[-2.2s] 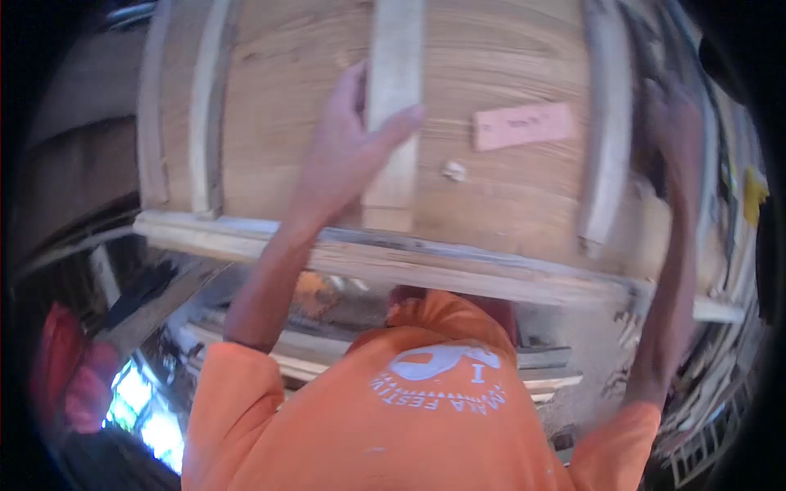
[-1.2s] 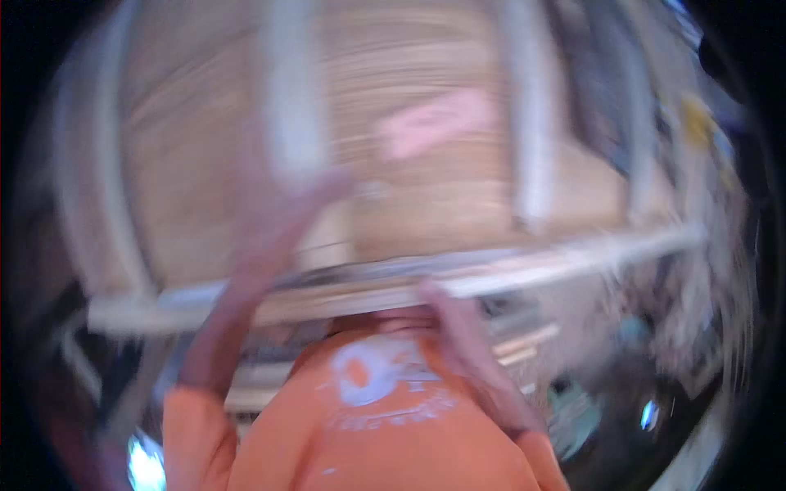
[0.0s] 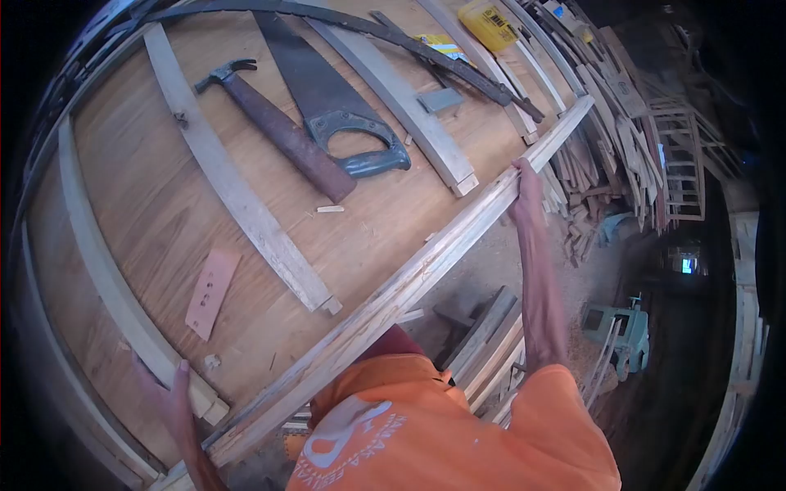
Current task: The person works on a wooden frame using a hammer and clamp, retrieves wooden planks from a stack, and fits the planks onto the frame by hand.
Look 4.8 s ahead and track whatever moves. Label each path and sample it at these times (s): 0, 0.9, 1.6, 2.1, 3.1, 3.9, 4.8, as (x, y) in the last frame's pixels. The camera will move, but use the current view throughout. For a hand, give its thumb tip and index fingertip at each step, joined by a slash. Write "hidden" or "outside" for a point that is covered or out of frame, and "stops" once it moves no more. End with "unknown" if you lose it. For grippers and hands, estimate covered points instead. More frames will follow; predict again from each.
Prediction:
long wooden rail with mortises: (399, 295) (304, 381) (345, 343) (404, 289) stops
wide pale wooden slat: (93, 258) (130, 303) (120, 298) (103, 270) (114, 282) stops
wooden slat with a knot: (211, 160) (211, 160) (211, 160) (211, 160) (211, 160) (225, 138) (218, 154)
left hand: (181, 363)/(137, 344) (177, 363)/(136, 339) (177, 362)/(144, 344) (164, 346)/(119, 336) (315, 238)/(262, 246) (329, 223)/(271, 224) (319, 246)/(248, 242)
right hand: (513, 156)/(512, 160) (300, 361)/(298, 391) (334, 366)/(329, 393) (426, 368)/(412, 368) (555, 268)/(518, 259) (403, 269)/(396, 254) (419, 273)/(403, 258)

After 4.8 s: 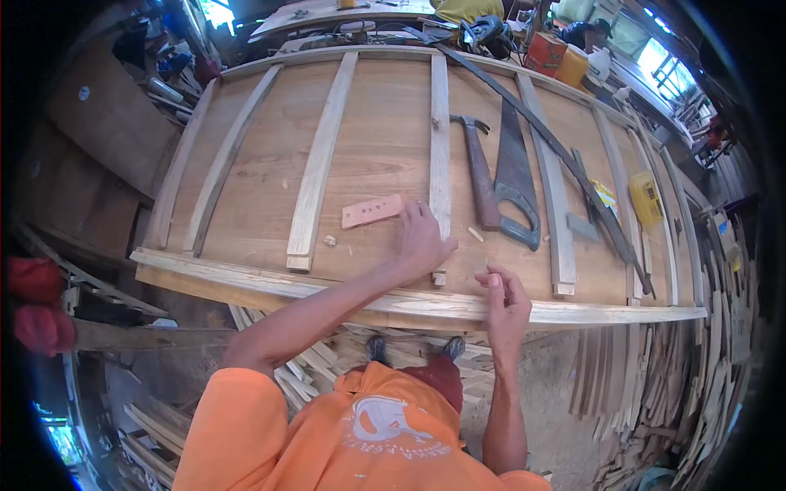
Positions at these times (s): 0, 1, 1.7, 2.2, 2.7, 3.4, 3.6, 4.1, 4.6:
left hand: (452, 238)/(420, 204) (415, 137)/(399, 122) (426, 135)/(401, 120) unknown
right hand: (496, 274)/(493, 266) (517, 109)/(518, 117) (536, 107)/(532, 108) unknown

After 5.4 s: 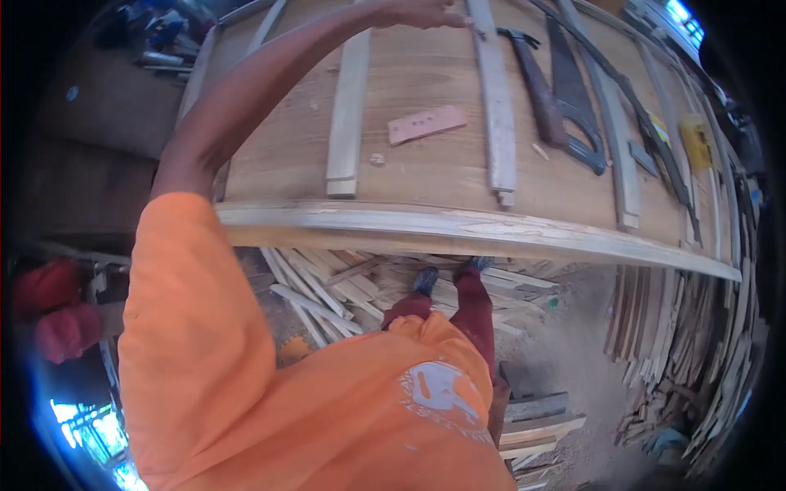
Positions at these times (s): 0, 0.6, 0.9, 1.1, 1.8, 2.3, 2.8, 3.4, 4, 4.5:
long wooden rail with mortises: (540, 233) (540, 233) (540, 233) (540, 233) (633, 275) (646, 265) (657, 260) (676, 251) (693, 244) (699, 232)
whitish wooden slat: (722, 187) (722, 187) (722, 187) (722, 187) (717, 172) (721, 176) (722, 177) (723, 179) (721, 192) (718, 184)
left hand: (467, 22)/outside (612, 97)/(599, 68) (707, 189)/(709, 170) (729, 235)/(739, 226) (716, 248)/(720, 241) (721, 245)/(728, 238) (723, 246)/(729, 238) (724, 247)/(730, 239) (723, 250)/(726, 240) (722, 249)/(723, 237)
right hand: (494, 374)/(488, 375) (517, 383)/(514, 377) (627, 344)/(621, 338) (697, 312)/(693, 305) (719, 255)/(714, 262) (720, 258)/(715, 264) (717, 255)/(712, 262) (717, 255)/(713, 261) (719, 252)/(711, 265) (714, 271)/(709, 270)

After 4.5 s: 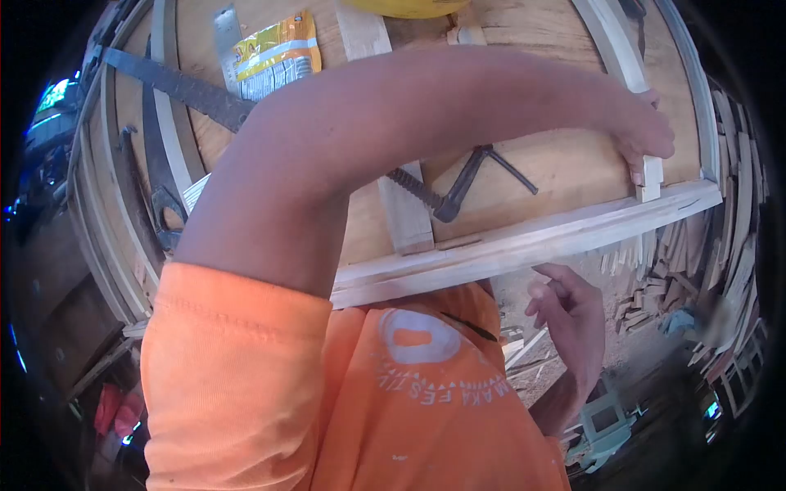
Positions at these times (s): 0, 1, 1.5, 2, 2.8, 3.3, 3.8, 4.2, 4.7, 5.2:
whitish wooden slat: (596, 18) outside outside outside hidden hidden hidden hidden hidden hidden
wide pinkish wooden slat: (362, 31) (362, 31) (362, 31) (362, 31) outside outside (337, 6) (338, 8) stops
long metal bar clamp: (215, 103) (215, 103) (179, 183) (163, 172) (140, 158) stops
yellow plastic tub of nails: (411, 6) (411, 6) (411, 6) (411, 6) (561, 41) (579, 60) stops
left hand: (633, 179)/(644, 146) (624, 172)/(638, 152) (628, 178)/(641, 154) (655, 167)/(673, 152) outside outside outside outside outside outside
right hand: (534, 284)/(537, 266) (489, 246)/(475, 212) (365, 344)/(347, 320) (373, 343)/(352, 317) (592, 114)/(598, 100) (642, 84)/(632, 52) (494, 71)/(478, 56) (654, 15)/(646, 12) unknown

